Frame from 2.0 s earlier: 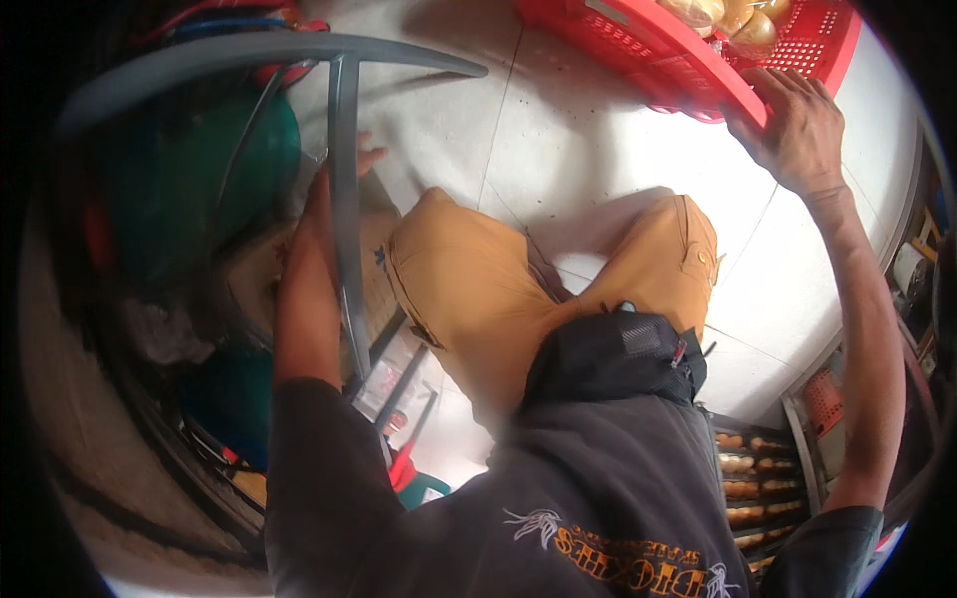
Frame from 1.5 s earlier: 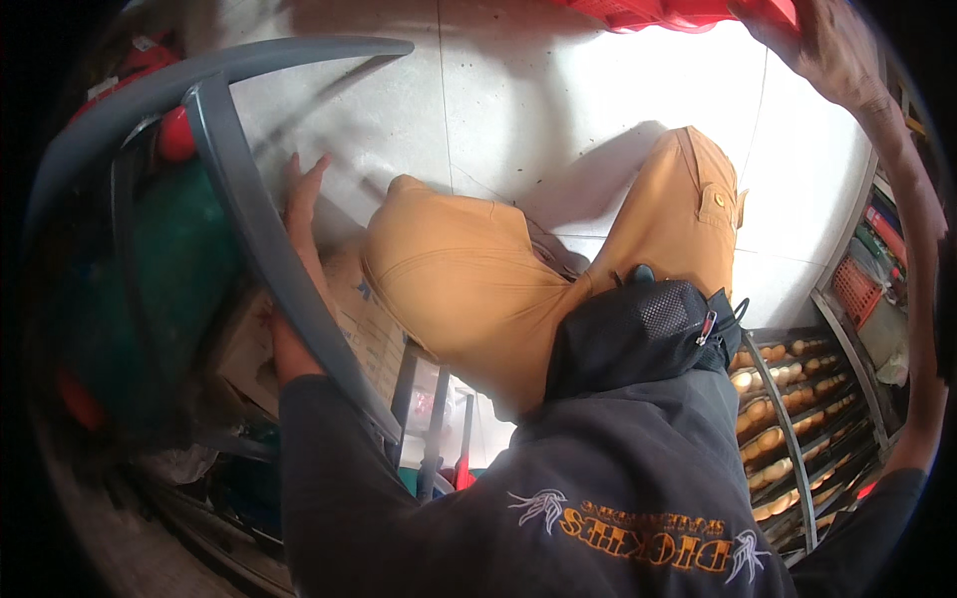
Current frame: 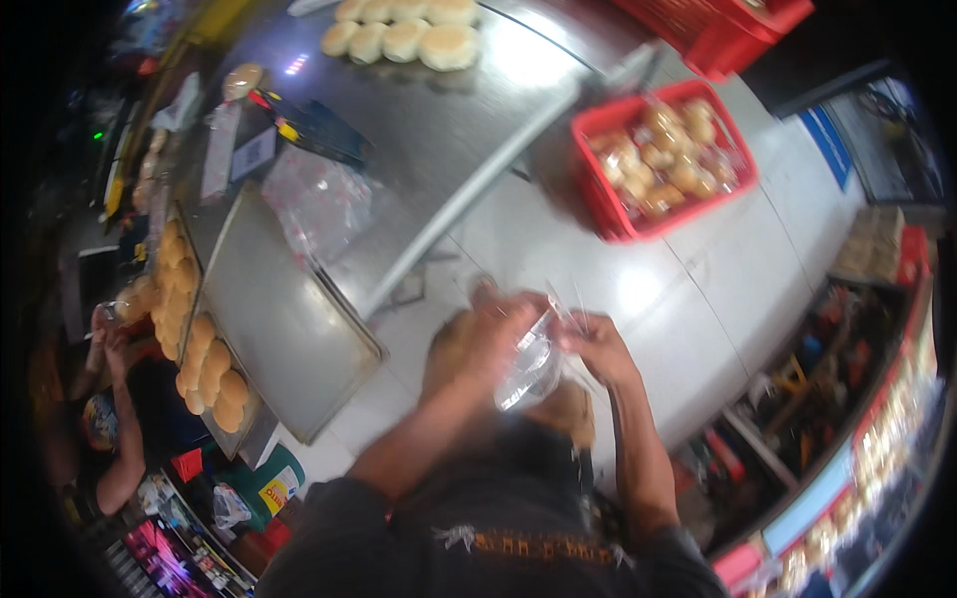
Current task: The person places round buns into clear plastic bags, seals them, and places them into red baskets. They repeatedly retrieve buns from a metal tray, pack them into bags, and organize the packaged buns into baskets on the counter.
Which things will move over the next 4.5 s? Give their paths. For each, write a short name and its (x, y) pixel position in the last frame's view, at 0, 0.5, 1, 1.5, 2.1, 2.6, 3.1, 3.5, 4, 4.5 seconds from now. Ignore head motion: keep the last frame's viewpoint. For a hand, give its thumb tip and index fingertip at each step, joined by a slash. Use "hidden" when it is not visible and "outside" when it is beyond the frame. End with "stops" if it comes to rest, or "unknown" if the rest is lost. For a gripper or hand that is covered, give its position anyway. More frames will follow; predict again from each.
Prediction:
clear plastic bag: (529, 359) (514, 315) (605, 203) (768, 255) (545, 151) (569, 178) (579, 211) (507, 195) (429, 259) (456, 251)
pair of round buns: (426, 45) (426, 45) (426, 45) (426, 45) (426, 45) (426, 45) (426, 45) (426, 45) (426, 45) (407, 45)
left hand: (529, 314)/(545, 309) (479, 283)/(488, 281) (547, 158)/(542, 182) (780, 222)/(778, 227) (545, 164)/(534, 124) (540, 197)/(570, 188) (511, 266)/(555, 228) (440, 260)/(479, 232) (364, 299)/(386, 259) (407, 314)/(399, 256)
right hand: (560, 346)/(552, 330) (561, 308)/(561, 292) (639, 143)/(658, 112) (808, 255)/(791, 253) (561, 154)/(565, 132) (624, 191)/(617, 175) (631, 235)/(620, 213) (565, 206)/(561, 193) (490, 271)/(490, 246) (397, 71)/(368, 26)

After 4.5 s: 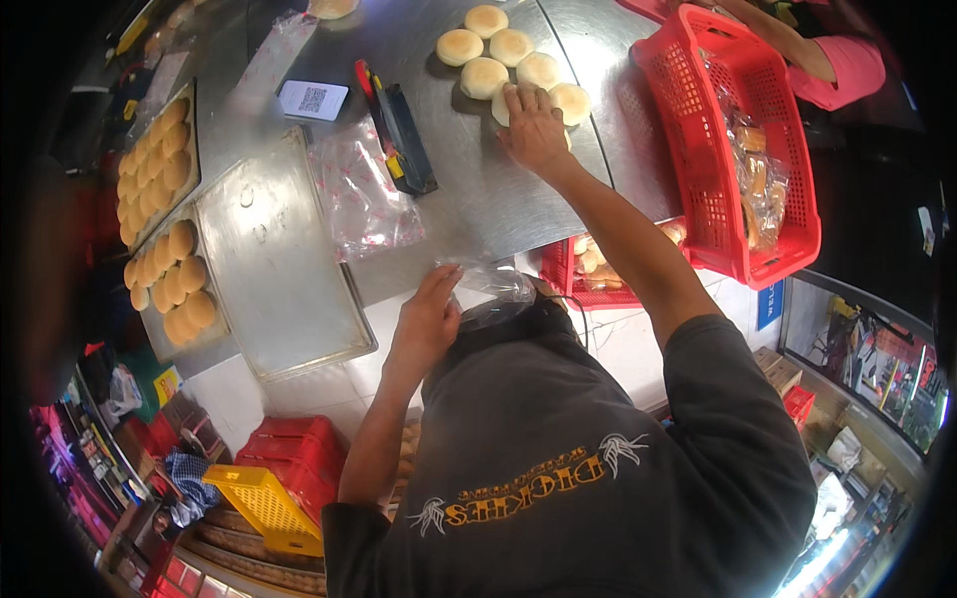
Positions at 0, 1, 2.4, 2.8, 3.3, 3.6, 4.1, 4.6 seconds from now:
clear plastic bag: (490, 289) (484, 242) (484, 173) (501, 166) (502, 171) (504, 173) (501, 169) (489, 169)
pair of round buns: (517, 112) (520, 161) (523, 181) (523, 185) (521, 182) (500, 167) (492, 172) (491, 169)
left hand: (449, 306)/(459, 273) (441, 242)/(451, 210) (503, 206)/(528, 162) (536, 205)/(570, 163) (504, 219)/(522, 189) (556, 240)/(578, 190) (548, 229)/(567, 193) (524, 229)/(529, 195)
right hand: (502, 132)/(507, 87) (523, 177)/(523, 133) (518, 203)/(538, 166) (549, 218)/(542, 181) (541, 219)/(539, 181) (533, 213)/(530, 172) (528, 206)/(519, 176) (461, 89)/(465, 45)

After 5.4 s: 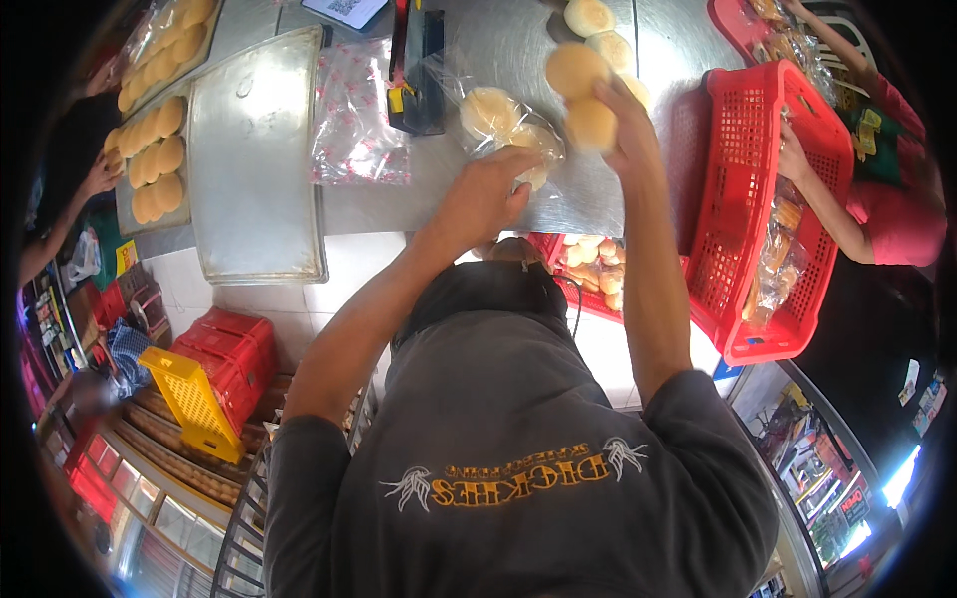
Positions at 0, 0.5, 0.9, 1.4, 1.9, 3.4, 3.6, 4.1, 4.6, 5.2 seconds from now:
clear plastic bag: (505, 132) (501, 119) (515, 131) (530, 139) (559, 150) (430, 207) (431, 253) (432, 238) (419, 221) (354, 288)
pair of round buns: (508, 129) (492, 110) (486, 104) (508, 132) (570, 157) hidden hidden (442, 195) (424, 259) (389, 291)
pair of round buns: (583, 97) (552, 170) (528, 147) (525, 132) (544, 146) hidden hidden (410, 261) (389, 235) (318, 322)
left hand: (521, 190)/(540, 157) (525, 195)/(570, 153) (551, 200)/(587, 160) (574, 229)/(617, 193) (534, 137)/(556, 108) (487, 241)/(485, 200) (460, 225)/(468, 205) (375, 152)/(432, 142) (324, 152)/(386, 126) (367, 180)/(423, 222)
right hand: (596, 83)/(584, 69) (601, 167)/(556, 166) (571, 187)/(566, 156) (558, 183)/(575, 164) (593, 186)/(612, 139) (400, 216)/(411, 197) (356, 207)/(381, 187) (480, 305)/(436, 216) (431, 295)/(470, 160) (455, 247)/(430, 218)

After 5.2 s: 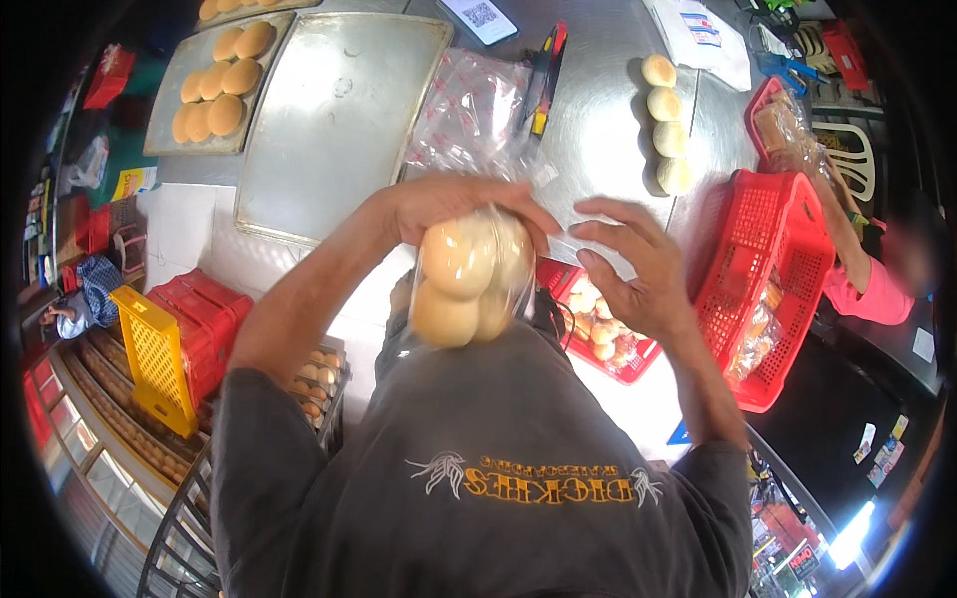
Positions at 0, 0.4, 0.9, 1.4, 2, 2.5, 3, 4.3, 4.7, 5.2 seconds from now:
clear plastic bag: (474, 266) (481, 260) (443, 103) (441, 122) (481, 209) (573, 330) (592, 298) hidden hidden hidden
clear plastic bag: hidden hidden hidden hidden hidden hidden hidden hidden (456, 148) (413, 106)
left hand: (526, 177)/(547, 229) (530, 247)/(566, 245) (499, 148)/(518, 108) (489, 157)/(511, 120) (498, 226)/(496, 155) (501, 278)/(502, 238) (456, 163)/(466, 141) (455, 145)/(450, 137) (452, 146)/(449, 146) (372, 74)/(388, 88)
right hand: (583, 254)/(574, 225) (566, 224)/(546, 201) (552, 128)/(546, 129) (536, 144)/(538, 142) (464, 230)/(516, 156) (583, 327)/(605, 295) (550, 320)/(565, 311) (458, 194)/(468, 157) (461, 197)/(471, 156) (454, 182)/(459, 137)

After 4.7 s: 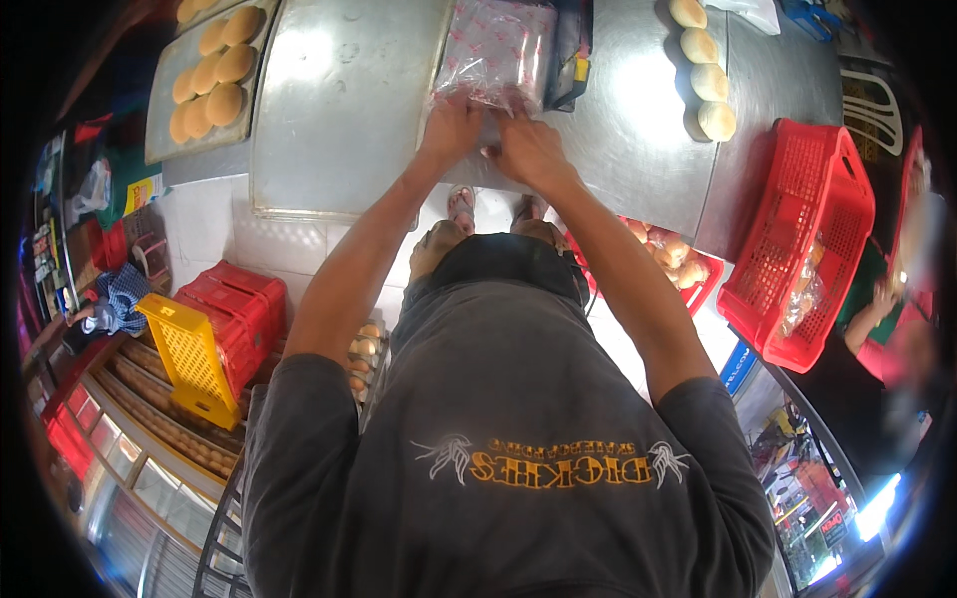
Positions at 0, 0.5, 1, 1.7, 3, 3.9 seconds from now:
clear plastic bag: (481, 102) (434, 57) (456, 54) (542, 229) (643, 220) (666, 146)
pair of round buns: (713, 102) (713, 102) (713, 102) (713, 102) (713, 102) (673, 134)
left hand: (476, 100)/(473, 100) (380, 29)/(402, 42) (329, 31)/(364, 16) (493, 139)/(532, 110) (610, 179)/(633, 184) (651, 131)/(676, 110)
right hand: (493, 152)/(498, 108) (483, 137)/(482, 90) (572, 91)/(560, 83) (571, 184)/(576, 178) (644, 199)/(636, 202) (658, 155)/(690, 125)

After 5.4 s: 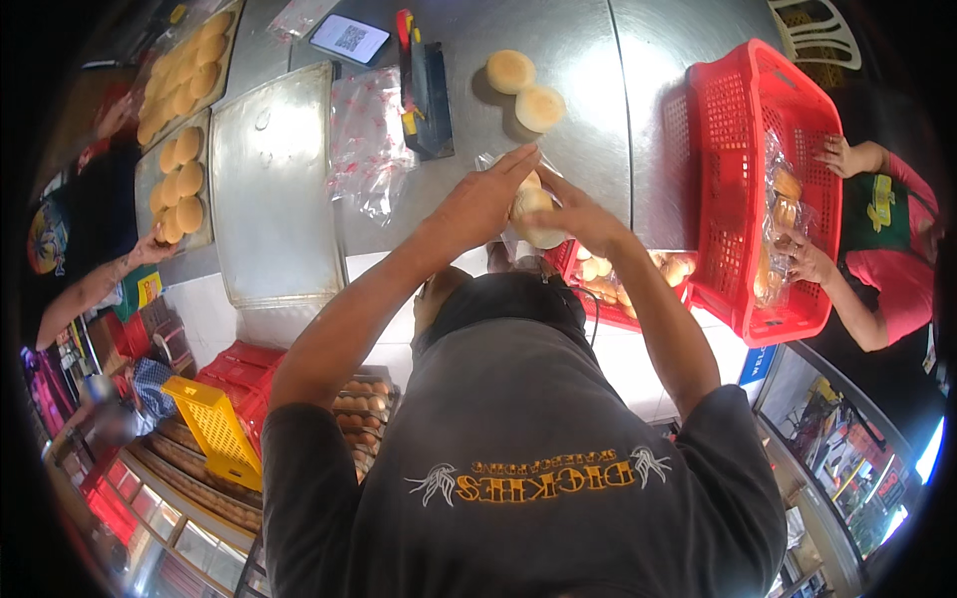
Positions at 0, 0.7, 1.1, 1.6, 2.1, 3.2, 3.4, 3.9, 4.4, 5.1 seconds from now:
clear plastic bag: (516, 179) (518, 182) (501, 159) (504, 149) (516, 154) (554, 187) (532, 174) (527, 185) (529, 200) (509, 221)
pair of round buns: (535, 211) (509, 180) (503, 165) (502, 161) (501, 142) (561, 200) (550, 192) (549, 185) (549, 176) (522, 198)
pair of round buns: (525, 90) (525, 90) (525, 90) (551, 91) (544, 194) (528, 186) (518, 184) (526, 197) (533, 211) (513, 237)
left hand: (501, 201)/(535, 153) (543, 255)/(576, 212) (521, 237)/(546, 195) (523, 226)/(548, 186) (538, 231)/(581, 187) (552, 217)/(558, 135) (547, 222)/(541, 156) (550, 200)/(549, 173) (477, 144)/(518, 145) (439, 168)/(489, 157)
right hand: (521, 210)/(530, 181) (525, 225)/(524, 182) (580, 184)/(578, 155) (543, 99)/(552, 77) (567, 207)/(552, 198) (554, 173)/(550, 161) (534, 155)/(531, 144) (494, 159)/(504, 155) (560, 263)/(556, 195) (552, 270)/(563, 190)

